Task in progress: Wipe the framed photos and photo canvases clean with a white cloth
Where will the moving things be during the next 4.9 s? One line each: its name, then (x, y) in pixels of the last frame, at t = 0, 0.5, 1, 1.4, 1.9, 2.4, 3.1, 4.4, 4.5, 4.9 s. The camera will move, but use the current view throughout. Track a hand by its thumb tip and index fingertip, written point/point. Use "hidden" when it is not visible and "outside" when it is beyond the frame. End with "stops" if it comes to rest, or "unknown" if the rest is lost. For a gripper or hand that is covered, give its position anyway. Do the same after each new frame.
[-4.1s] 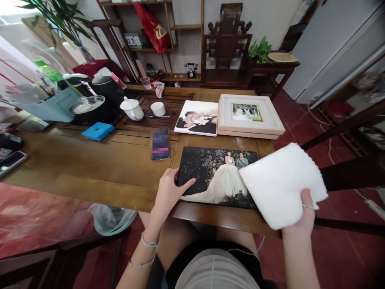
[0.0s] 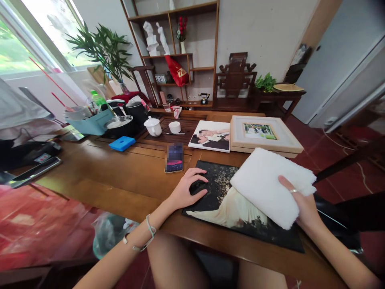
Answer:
white cloth: (272, 185) (274, 185) (300, 179) (264, 184) (263, 173) (266, 219) (262, 210) (236, 218) (243, 202) (238, 190)
left hand: (205, 189)/(208, 182) (204, 188)/(206, 184) (205, 189)/(209, 179) (207, 190)/(212, 179) (208, 192)/(211, 181) (208, 193)/(212, 181) (208, 193)/(211, 181) (202, 185)/(209, 175) (202, 186)/(209, 175) (201, 181)/(208, 174)
right hand: (279, 177)/(284, 169) (278, 178)/(283, 169) (299, 187)/(302, 180) (274, 212)/(251, 186) (265, 190)/(251, 172) (269, 243)/(249, 209) (267, 236)/(246, 204) (237, 242)/(223, 211) (245, 226)/(230, 199) (226, 205)/(221, 186)

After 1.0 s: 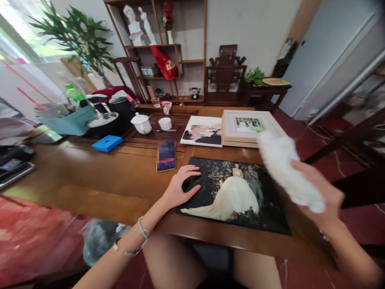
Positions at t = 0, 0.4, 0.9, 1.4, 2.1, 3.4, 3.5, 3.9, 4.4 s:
white cloth: (289, 170) (256, 177) (255, 166) (259, 209) (254, 202) (230, 212) (236, 195) (232, 184) (242, 170)
left hand: (199, 185)/(202, 175) (201, 186)/(205, 175) (202, 189)/(205, 177) (203, 189)/(205, 177) (202, 190)/(205, 177) (196, 182)/(202, 171) (196, 183)/(202, 171) (194, 178)/(201, 171) (195, 176)/(202, 173)
right hand: (288, 178)/(290, 171) (265, 203)/(244, 179) (257, 182)/(243, 165) (261, 232)/(243, 201) (259, 226)/(239, 197) (232, 234)/(218, 206) (239, 218)/(224, 193) (220, 199)/(215, 182) (230, 179)/(226, 165)

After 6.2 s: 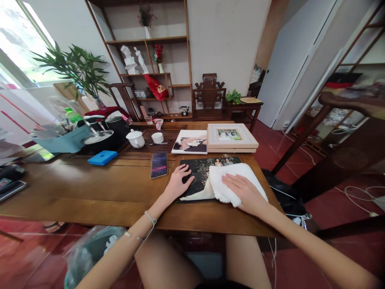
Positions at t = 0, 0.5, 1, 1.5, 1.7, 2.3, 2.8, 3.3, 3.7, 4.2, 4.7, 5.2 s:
white cloth: (236, 183) (219, 180) (223, 164) (233, 162) (225, 170) (236, 162) (239, 159) (212, 177) (216, 173) (212, 173) (218, 168) (205, 158)
left hand: (193, 176)/(193, 172) (193, 172)/(194, 168) (194, 171)/(193, 167) (194, 172)/(194, 167) (194, 172)/(194, 167) (194, 172)/(193, 167) (194, 172)/(193, 167) (189, 168)/(193, 167) (188, 167)/(193, 163) (189, 165)/(192, 161) (191, 168)/(194, 164) (192, 169)/(195, 165)
right hand: (238, 196)/(221, 180) (224, 196)/(206, 181) (222, 175)/(211, 163) (231, 174)/(220, 162) (222, 184)/(212, 170) (235, 174)/(226, 164) (238, 171)/(230, 160) (219, 190)/(205, 175) (218, 189)/(206, 172) (207, 188)/(201, 172) (211, 169)/(210, 168) (200, 162)/(199, 158)

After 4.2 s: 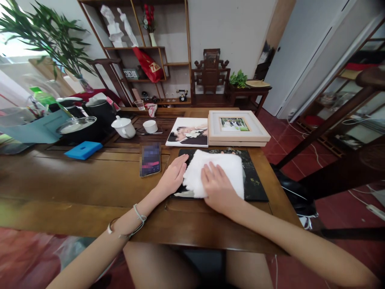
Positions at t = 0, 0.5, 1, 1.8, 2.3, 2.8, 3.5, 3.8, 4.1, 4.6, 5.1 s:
white cloth: (214, 173) (223, 168) (207, 154) (229, 159) (213, 176) (232, 189) (243, 190) (225, 162) (232, 163) (237, 160) (227, 175)
right hand: (208, 192)/(202, 171) (213, 169)/(212, 167) (201, 160)/(198, 154) (229, 176)/(217, 157) (222, 192)/(202, 178) (245, 202)/(226, 199) (244, 202)/(234, 192) (233, 178)/(216, 165) (237, 182)/(218, 164) (238, 177)/(226, 159) (233, 194)/(219, 174)

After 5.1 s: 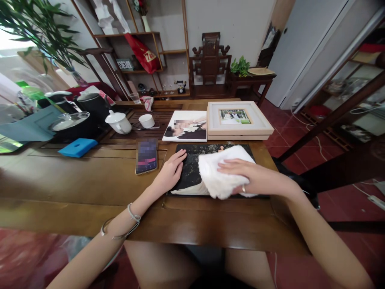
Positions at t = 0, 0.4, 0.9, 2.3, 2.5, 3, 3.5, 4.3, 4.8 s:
white cloth: (226, 171) (228, 178) (229, 155) (202, 153) (193, 150) (215, 161) (230, 149) (242, 159) hidden
right hand: (232, 190)/(217, 170) (220, 196)/(214, 178) (221, 172)/(216, 152) (195, 151)/(192, 149) (186, 151)/(185, 149) (219, 184)/(203, 164) (227, 164)/(219, 148) (233, 167)/(230, 152) unknown

